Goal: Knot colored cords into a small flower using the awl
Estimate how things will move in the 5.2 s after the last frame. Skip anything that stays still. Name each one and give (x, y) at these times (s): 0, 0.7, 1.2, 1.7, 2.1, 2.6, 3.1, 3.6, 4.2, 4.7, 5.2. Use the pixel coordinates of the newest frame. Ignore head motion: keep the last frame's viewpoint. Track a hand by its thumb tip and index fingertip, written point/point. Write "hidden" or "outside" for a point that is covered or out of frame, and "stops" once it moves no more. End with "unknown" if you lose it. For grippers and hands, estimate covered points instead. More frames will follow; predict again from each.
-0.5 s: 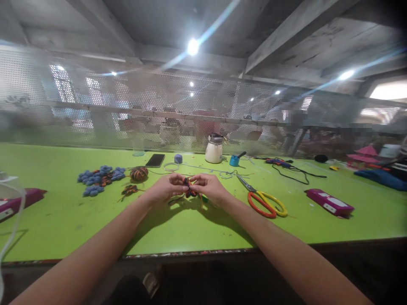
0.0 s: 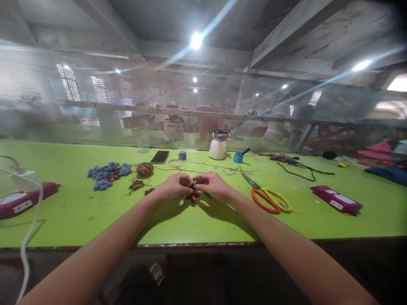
small knotted cord flower: (193, 193) (192, 189) (189, 186) (193, 189) (194, 189) (194, 187) (193, 185) (192, 185) (191, 185) (180, 173) (183, 172)
green-handled awl: (207, 193) (207, 193) (207, 193) (207, 193) (207, 193) (207, 193) (207, 193) (207, 193) (207, 193) (207, 188) (203, 174)
left hand: (195, 193)/(193, 187) (193, 188)/(194, 179) (188, 179)/(185, 169) (195, 186)/(195, 180) (196, 184)/(196, 179) (197, 188)/(198, 181) (192, 187)/(194, 178) (192, 187)/(194, 177) (190, 182)/(191, 178) (179, 171)/(179, 168) (182, 171)/(182, 167)
right hand: (194, 187)/(190, 184) (200, 178)/(200, 179) (197, 191)/(196, 192) (196, 187)/(195, 189) (198, 187)/(197, 188) (197, 186)/(197, 187) (197, 185)/(195, 181) (197, 185)/(193, 180) (201, 180)/(199, 178) (211, 191)/(209, 192) (206, 181)/(207, 180)

